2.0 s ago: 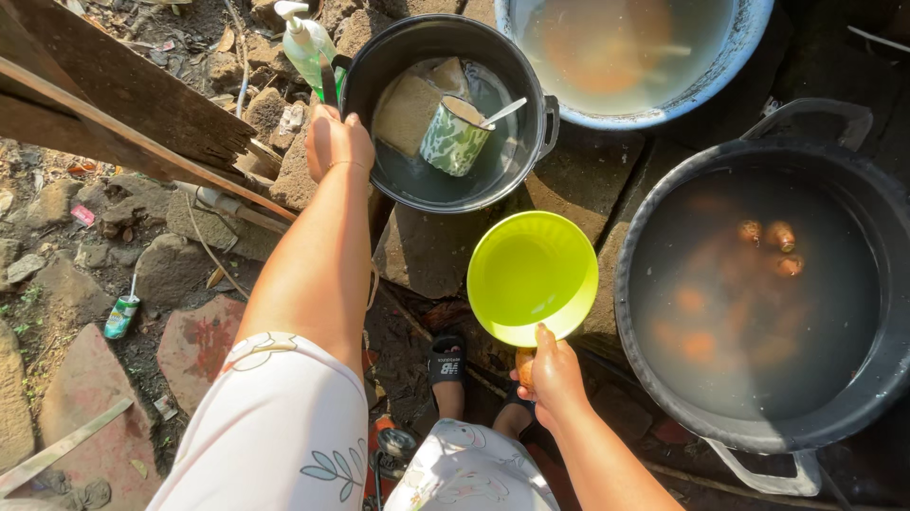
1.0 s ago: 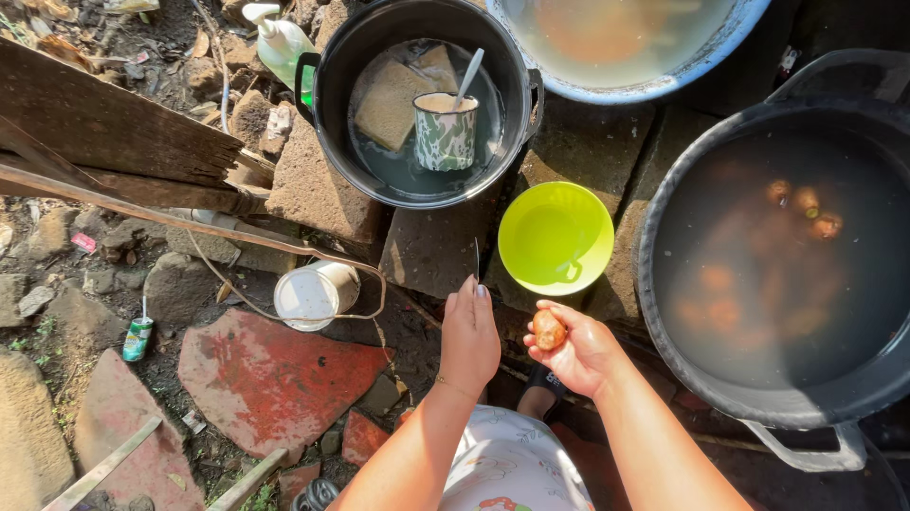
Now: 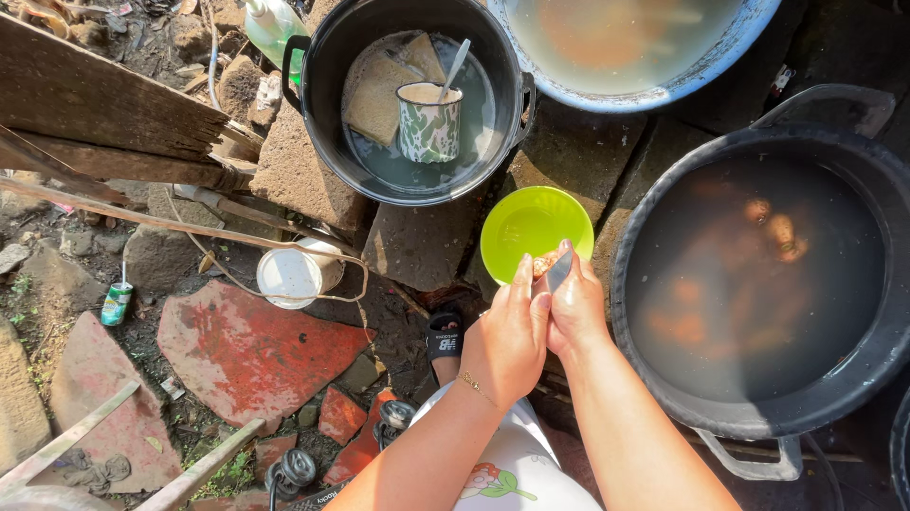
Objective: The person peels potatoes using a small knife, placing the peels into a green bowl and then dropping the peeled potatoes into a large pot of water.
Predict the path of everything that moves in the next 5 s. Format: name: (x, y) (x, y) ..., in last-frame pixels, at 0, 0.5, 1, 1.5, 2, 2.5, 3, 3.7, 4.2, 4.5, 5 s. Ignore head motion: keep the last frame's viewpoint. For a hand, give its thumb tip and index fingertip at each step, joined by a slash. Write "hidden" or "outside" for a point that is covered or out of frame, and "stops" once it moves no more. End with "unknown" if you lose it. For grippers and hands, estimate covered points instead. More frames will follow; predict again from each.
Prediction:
small paring knife: (553, 278) (538, 254) (556, 277) (564, 257) (547, 250) (549, 257) (564, 270) (543, 232) (564, 263) (538, 227) (562, 263)
potato: (549, 265) (549, 278) (551, 266) (563, 259) (565, 260) (570, 258) (564, 253) (552, 274) (561, 254) (550, 273) (561, 259)
left hand: (543, 299)/(526, 258) (536, 265)/(521, 272) (546, 294)/(532, 259) (559, 271)/(542, 271) (535, 269)/(532, 247) (538, 273)/(525, 247) (560, 288)/(542, 246) (537, 236)/(536, 236) (556, 277)/(539, 241) (530, 236)/(531, 236) (556, 279)/(543, 244)
right hand: (570, 243)/(546, 244) (556, 257)/(536, 262) (580, 240)/(557, 246) (579, 233)/(559, 249) (585, 229)/(564, 229) (547, 265)/(562, 230) (541, 267)/(568, 237) (536, 290)/(551, 257) (539, 264)/(565, 240) (538, 288)/(552, 257) (538, 264)/(562, 243)

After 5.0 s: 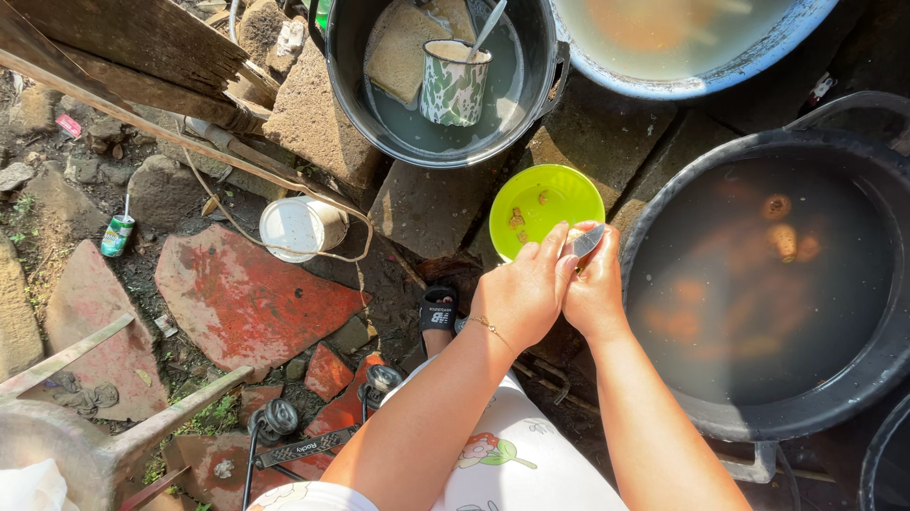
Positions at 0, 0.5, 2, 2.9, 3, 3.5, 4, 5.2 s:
small paring knife: (580, 247) (565, 219) (587, 254) (589, 244) (575, 228) (593, 252) (592, 243) (574, 222)
left hand: (573, 263)/(562, 226) (553, 232)/(556, 222) (578, 276)/(575, 242) (581, 261)/(571, 226) (571, 239)/(562, 211) (583, 268)/(576, 236) (580, 262)/(572, 225) (564, 237)/(558, 218)
right hand: (553, 247)/(580, 229) (552, 257)/(574, 232) (610, 216)/(567, 223) (601, 212)/(574, 219) (599, 224)/(570, 236) (611, 215)/(573, 217) (617, 219)/(578, 220) (594, 225)/(574, 235)

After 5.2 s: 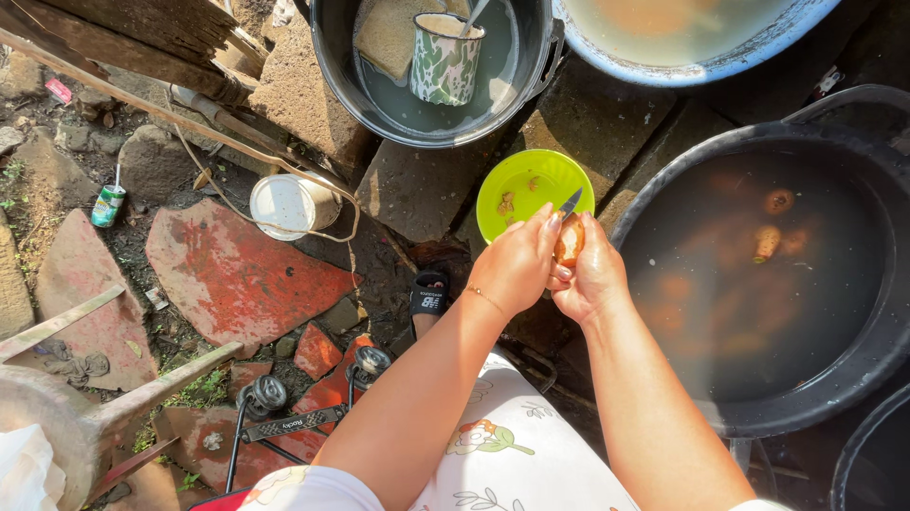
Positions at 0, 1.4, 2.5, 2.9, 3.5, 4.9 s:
small paring knife: (566, 210) (562, 211) (551, 204) (561, 237) (557, 236) (558, 227)
potato: (570, 240) (570, 232) (554, 233) (560, 221) stops
left hand: (555, 225)/(550, 205) (544, 232)/(545, 211) (543, 222)/(538, 191) (547, 259)/(548, 227) (550, 257)/(545, 221) (549, 245)/(538, 216)
right hand: (586, 214)/(566, 224) (591, 207)/(566, 215) (574, 209)/(544, 212) (585, 201)/(556, 204) (580, 208)/(558, 215) (584, 209)/(553, 206)

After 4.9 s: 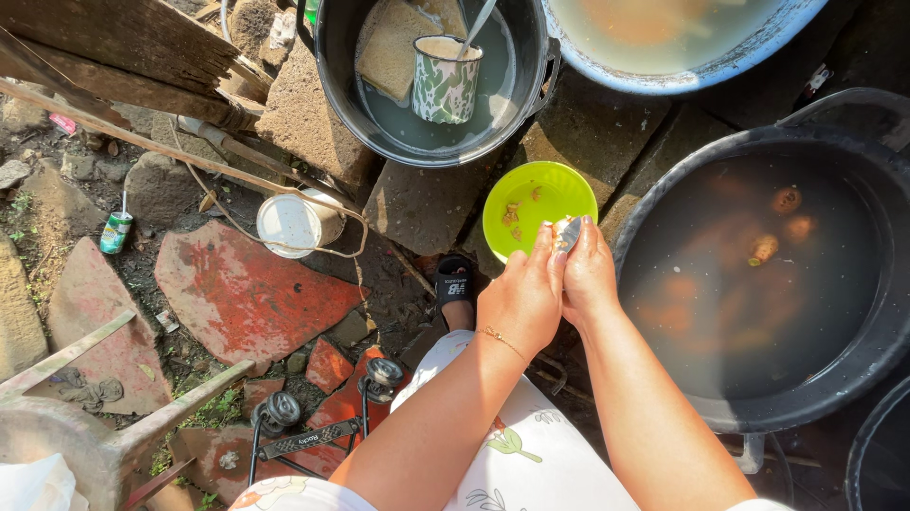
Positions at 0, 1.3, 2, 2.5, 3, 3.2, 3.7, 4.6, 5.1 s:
small paring knife: (566, 240) (554, 217) (559, 220) (563, 225) (562, 233) (563, 219) (569, 240) stops
left hand: (559, 259)/(546, 229) (549, 230)/(539, 209) (552, 236)/(543, 216) (554, 241)/(542, 220) (557, 251)/(545, 227) (555, 235)/(543, 232) (558, 260)/(550, 236) (561, 248)/(553, 224) (569, 252)/(551, 228)

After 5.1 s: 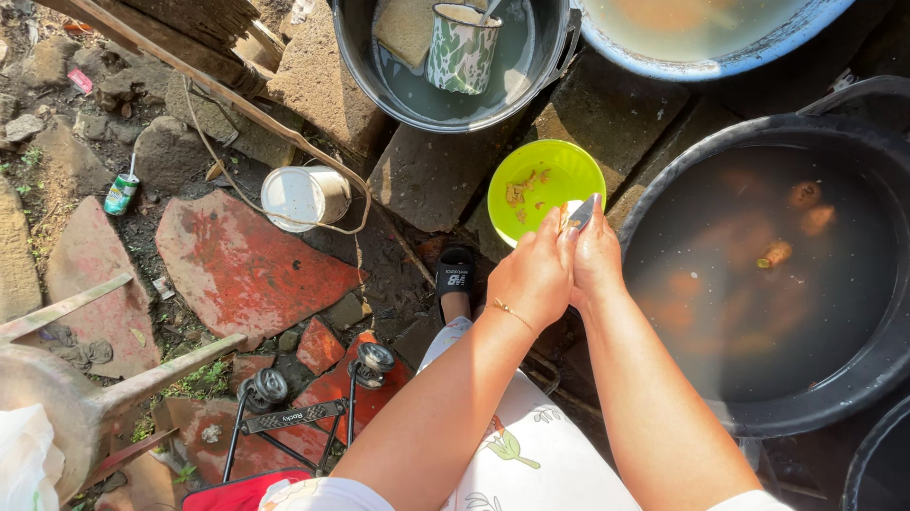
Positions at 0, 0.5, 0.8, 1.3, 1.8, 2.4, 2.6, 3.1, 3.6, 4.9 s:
small paring knife: (577, 219) (570, 232) (575, 215) (544, 199) (572, 226) (568, 225) (568, 223) (564, 216) (556, 200) (559, 193)
left hand: (573, 234)/(556, 211) (563, 252)/(550, 225) (570, 228)/(553, 213) (534, 207)/(533, 208) (564, 250)/(558, 215) (560, 246)/(556, 213) (558, 245)/(553, 211) (551, 237)/(545, 210) (548, 216)/(539, 195) (551, 203)/(539, 187)
right hand: (601, 197)/(564, 198) (599, 199)/(564, 201) (596, 199)/(561, 200) (596, 199)/(566, 202) (601, 188)/(570, 196) (601, 187)/(572, 192) (598, 188)/(572, 191) (593, 188)/(560, 194) (578, 203)/(552, 200) (581, 199)/(552, 200)

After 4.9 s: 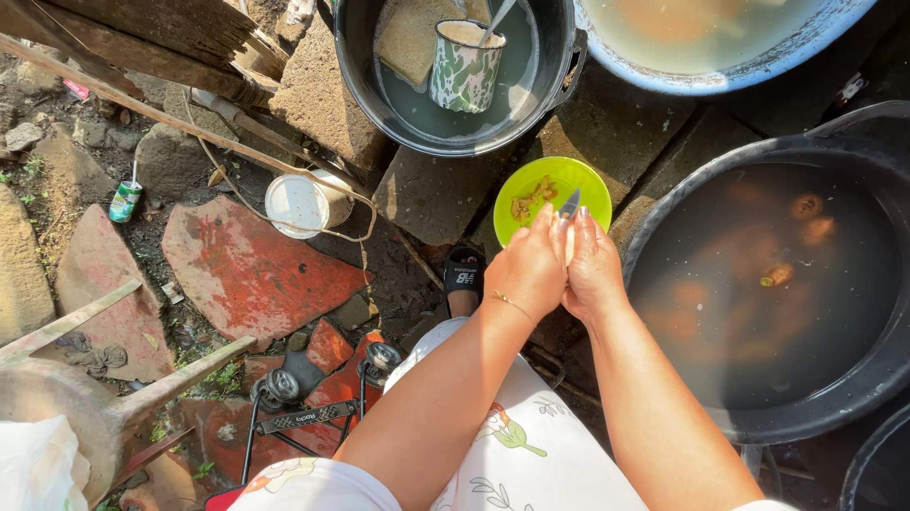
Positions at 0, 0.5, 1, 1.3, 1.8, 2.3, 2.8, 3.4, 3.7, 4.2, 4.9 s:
small paring knife: (567, 210) (580, 241) (567, 222) (568, 237) (568, 245) (560, 210) (573, 225) (577, 244) (578, 238) (577, 242) (579, 231)
left hand: (559, 221)/(546, 203) (573, 266)/(563, 225) (559, 239)/(552, 211) (560, 258)/(549, 225) (559, 266)/(550, 232) (556, 224)/(551, 220) (565, 240)/(553, 217) (566, 268)/(557, 229) (568, 264)/(558, 228) (566, 263)/(556, 228) (569, 251)/(556, 221)
right hand: (588, 213)/(558, 214) (617, 204)/(587, 207) (595, 206)/(569, 207) (596, 203)/(569, 212) (601, 208)/(567, 212) (588, 213)/(562, 215) (591, 209)/(560, 219) (605, 201)/(573, 215) (606, 202)/(575, 212) (616, 205)/(582, 207) (605, 210)/(572, 211)

